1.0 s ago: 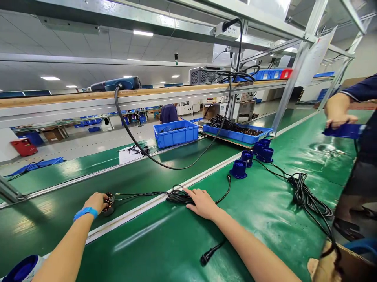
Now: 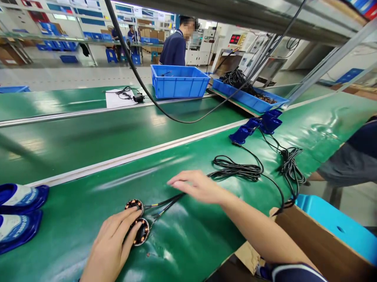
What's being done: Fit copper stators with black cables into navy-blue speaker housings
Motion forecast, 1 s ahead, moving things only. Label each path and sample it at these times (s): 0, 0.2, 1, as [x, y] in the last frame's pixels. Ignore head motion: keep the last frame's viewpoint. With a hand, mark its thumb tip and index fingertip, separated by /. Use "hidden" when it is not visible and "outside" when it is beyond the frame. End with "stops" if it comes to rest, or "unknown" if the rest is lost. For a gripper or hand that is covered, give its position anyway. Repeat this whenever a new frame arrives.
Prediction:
left hand: [139, 228]/[141, 213] [139, 225]/[145, 212] [147, 240]/[155, 229]
right hand: [177, 184]/[172, 185] [147, 206]/[149, 210] [155, 219]/[157, 216]

